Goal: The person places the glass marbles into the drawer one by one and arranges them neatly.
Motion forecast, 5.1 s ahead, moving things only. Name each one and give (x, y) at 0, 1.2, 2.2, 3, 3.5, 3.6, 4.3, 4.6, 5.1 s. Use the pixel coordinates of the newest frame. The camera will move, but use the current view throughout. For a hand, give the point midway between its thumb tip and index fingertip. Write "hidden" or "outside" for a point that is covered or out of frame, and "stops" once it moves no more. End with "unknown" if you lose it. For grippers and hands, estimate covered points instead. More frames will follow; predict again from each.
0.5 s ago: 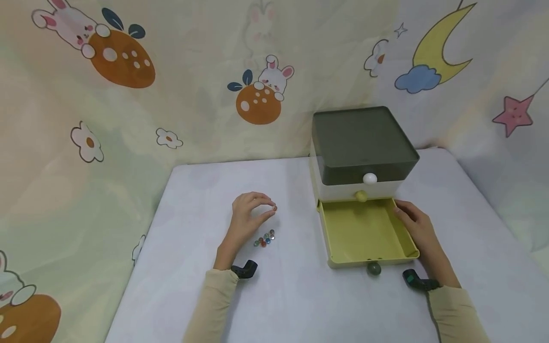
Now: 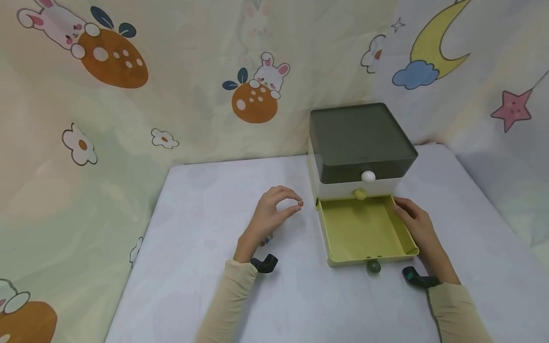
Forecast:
amber glass marble: (301, 204) (354, 218) (358, 227) (354, 234) (357, 243) (358, 245) (362, 260) stops
left hand: (303, 206) (357, 221) (361, 230) (358, 238) (356, 240) (356, 240) (360, 236) stops

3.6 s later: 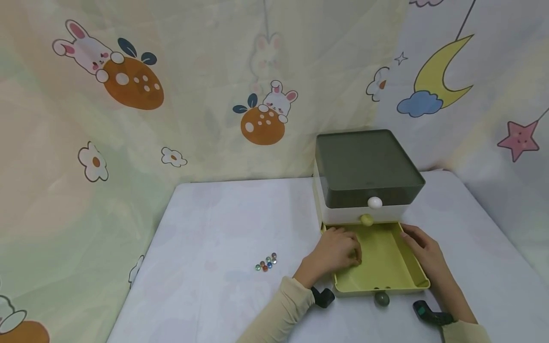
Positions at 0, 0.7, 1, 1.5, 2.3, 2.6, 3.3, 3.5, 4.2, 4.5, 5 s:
amber glass marble: (364, 271) (368, 286) stops
left hand: (362, 264) (367, 261) (368, 258) (364, 258) (341, 253) (324, 252) (286, 251) (275, 250) (267, 258) (267, 264) (266, 267)

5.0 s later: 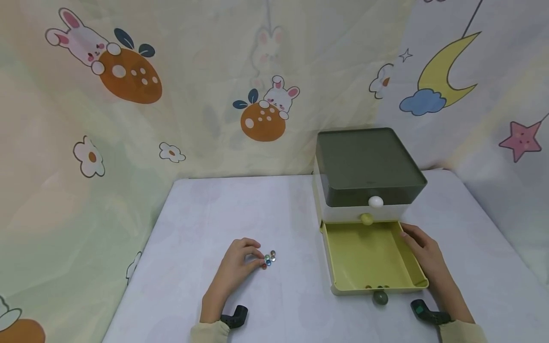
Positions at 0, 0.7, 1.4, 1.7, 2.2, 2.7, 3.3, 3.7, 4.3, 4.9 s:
orange glass marble: (262, 259) (263, 259) (264, 253) (272, 251) (299, 247) (323, 245) (354, 250) (368, 254) (370, 256) (364, 262)
left hand: (265, 265) (264, 264) (266, 258) (273, 255) (302, 252) (326, 251) (357, 255) (371, 259) (373, 261) (368, 266)

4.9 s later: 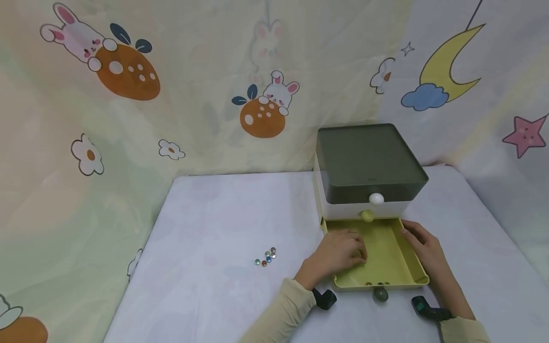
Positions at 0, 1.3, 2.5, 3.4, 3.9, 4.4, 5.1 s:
orange glass marble: (365, 259) (374, 282) stops
left hand: (369, 263) (373, 258) (319, 249) (264, 248) (267, 255) (268, 262) (265, 268)

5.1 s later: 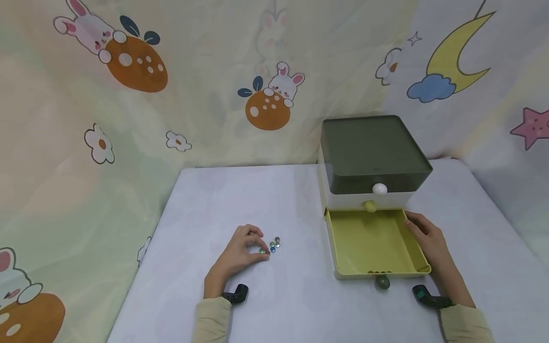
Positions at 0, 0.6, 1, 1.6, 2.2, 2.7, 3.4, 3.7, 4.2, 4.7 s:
red glass marble: (268, 252) (267, 252) (267, 251) (268, 245) (274, 236) (309, 233) (337, 228) (357, 230) (375, 234) (374, 235)
left hand: (270, 257) (270, 256) (269, 254) (269, 250) (274, 239) (309, 236) (339, 231) (360, 234) (379, 240) (379, 240)

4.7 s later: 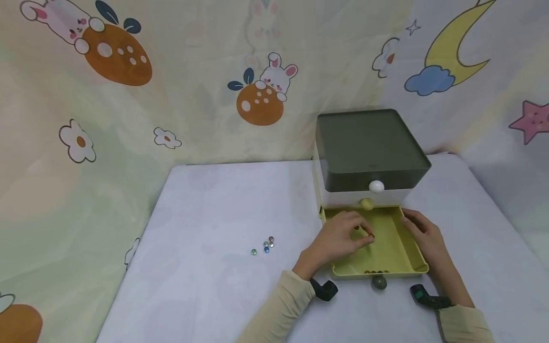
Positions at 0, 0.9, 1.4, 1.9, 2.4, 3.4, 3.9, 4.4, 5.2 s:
red glass marble: (372, 236) (361, 241) (367, 254) (374, 268) stops
green glass marble: (254, 252) (254, 252) (254, 252) (254, 252) (254, 252) (254, 252) (254, 252) (254, 248) (257, 233)
left hand: (376, 240) (365, 240) (363, 244) (371, 239) (338, 236) (278, 237) (259, 249) (258, 251) (260, 236)

